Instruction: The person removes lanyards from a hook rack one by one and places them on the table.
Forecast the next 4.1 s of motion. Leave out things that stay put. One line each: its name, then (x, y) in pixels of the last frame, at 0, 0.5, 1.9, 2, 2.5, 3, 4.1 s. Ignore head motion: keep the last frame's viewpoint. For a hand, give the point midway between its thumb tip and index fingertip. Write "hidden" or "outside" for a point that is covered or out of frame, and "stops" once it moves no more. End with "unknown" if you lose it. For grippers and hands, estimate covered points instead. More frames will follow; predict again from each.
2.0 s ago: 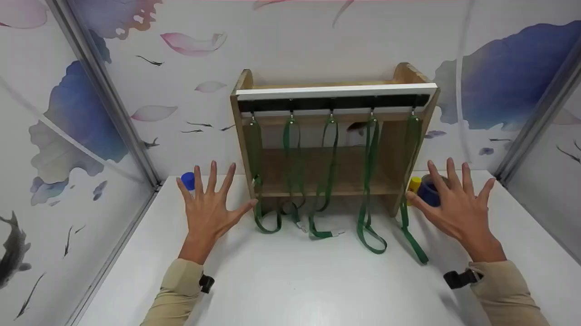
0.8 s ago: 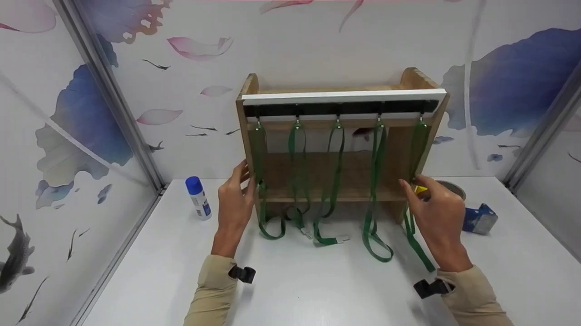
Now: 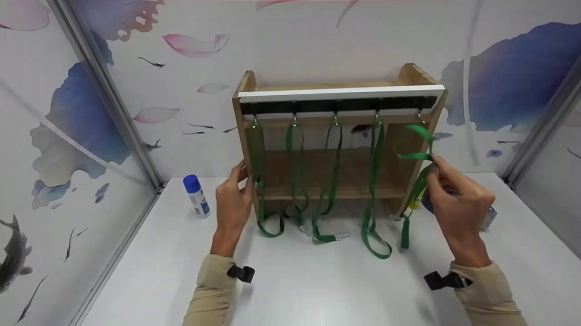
green lanyard: (418, 181) (421, 199) (425, 223) (426, 224) (414, 242) (407, 247) (438, 242)
right hand: (437, 163) (445, 162) (436, 197) (434, 199) (418, 224) (403, 228) (432, 228)

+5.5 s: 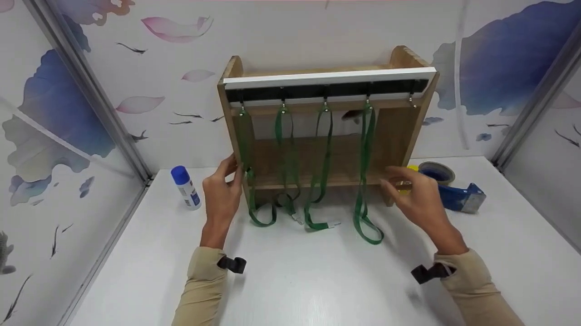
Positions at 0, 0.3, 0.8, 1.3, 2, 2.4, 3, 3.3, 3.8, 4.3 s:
green lanyard: (364, 175) (364, 175) (367, 173) (361, 188) (367, 191) (369, 204) (381, 223) (372, 238) stops
right hand: (387, 179) (369, 164) (376, 159) (387, 153) (382, 155) (386, 163) (391, 194) (374, 230) (362, 236) (379, 235)

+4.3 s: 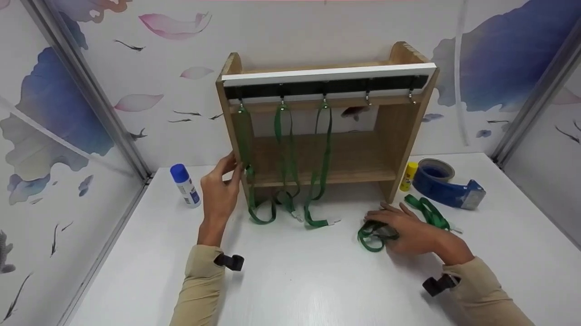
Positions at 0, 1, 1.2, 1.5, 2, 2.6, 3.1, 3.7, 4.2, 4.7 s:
green lanyard: (375, 235) (388, 219) (386, 219) (390, 220) stops
green lanyard: (322, 168) (322, 168) (322, 168) (322, 168) (322, 168) (320, 167) (323, 166) (326, 201) (332, 202) (350, 211)
right hand: (379, 232) (391, 221) (389, 219) (392, 216) (346, 182) (321, 175) (330, 167) (343, 162) (345, 174) (357, 179)

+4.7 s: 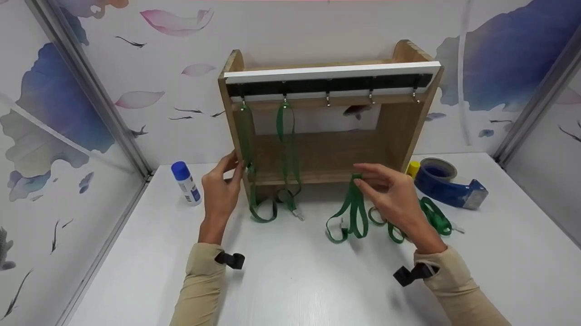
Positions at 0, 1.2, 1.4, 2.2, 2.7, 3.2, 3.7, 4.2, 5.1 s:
green lanyard: (351, 210) (339, 219) stops
left hand: (247, 159) (247, 160) (247, 160) (247, 159) (247, 160) (247, 160) (242, 157) (289, 158) (296, 153)
right hand: (359, 178) (343, 239) (343, 241) (352, 222) (397, 170) (410, 155) (407, 158) stops

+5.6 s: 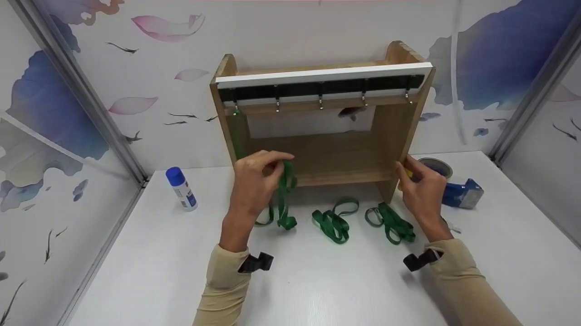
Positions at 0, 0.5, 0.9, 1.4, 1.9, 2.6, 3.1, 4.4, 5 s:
green lanyard: (286, 193) (290, 202) (279, 195) (282, 203) (291, 222) (295, 230) (290, 222) stops
green lanyard: (241, 152) (241, 152) (241, 152) (241, 152) (241, 152) (241, 152) (241, 152) (252, 169) (249, 166)
left hand: (292, 160) (291, 169) (277, 163) (282, 176) (305, 206) (301, 215) (296, 187) (255, 165) (240, 157)

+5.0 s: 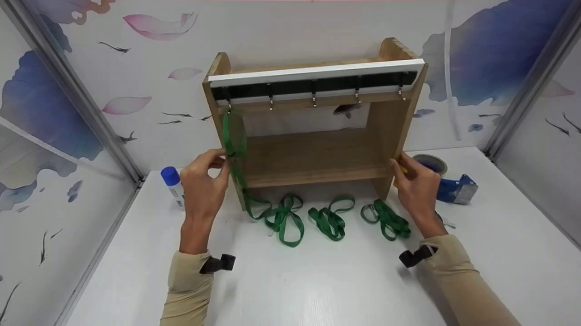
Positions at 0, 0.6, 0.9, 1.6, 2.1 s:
green lanyard: (237, 165) (229, 194) (229, 199) (229, 205) (233, 236)
left hand: (235, 156) (225, 156) (221, 162) (228, 175) (248, 211)

